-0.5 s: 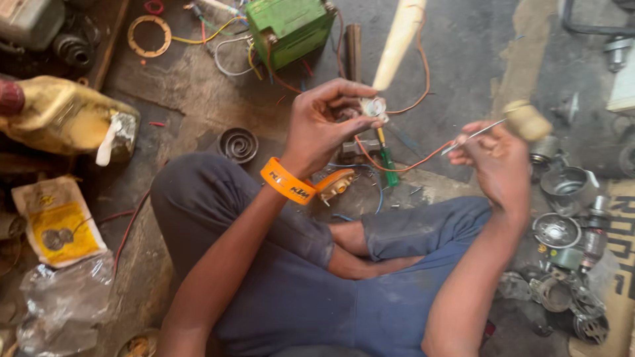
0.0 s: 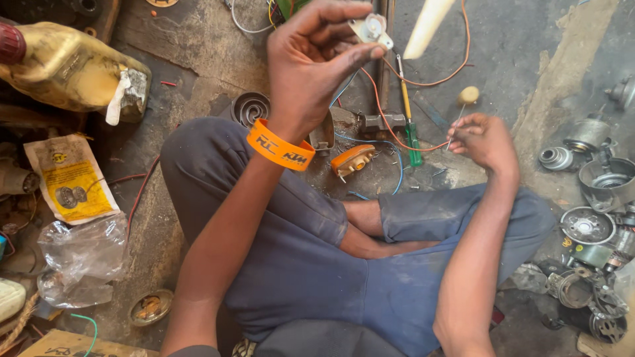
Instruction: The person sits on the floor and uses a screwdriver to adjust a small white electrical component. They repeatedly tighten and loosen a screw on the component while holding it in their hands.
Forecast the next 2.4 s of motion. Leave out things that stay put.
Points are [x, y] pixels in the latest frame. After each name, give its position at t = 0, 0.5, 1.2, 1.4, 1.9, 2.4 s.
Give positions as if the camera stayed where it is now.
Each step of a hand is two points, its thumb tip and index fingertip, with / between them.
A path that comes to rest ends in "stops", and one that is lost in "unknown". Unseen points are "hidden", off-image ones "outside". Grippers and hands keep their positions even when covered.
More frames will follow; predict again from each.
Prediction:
small white electrical component: [371, 30] [371, 20] [368, 47] [341, 30] [313, 5] outside
screwdriver with stubby beige handle: [465, 104] [449, 56] stops
left hand: [370, 50]/[363, 15] [371, 38]/outside [372, 53]/[370, 23] [341, 39]/[336, 10] outside [273, 9]/outside
right hand: [455, 133]/[455, 129] [413, 123]/[427, 101] [430, 123]/[430, 112] [490, 120]/[488, 105] [418, 117]/[418, 111] [419, 113]/[419, 108]

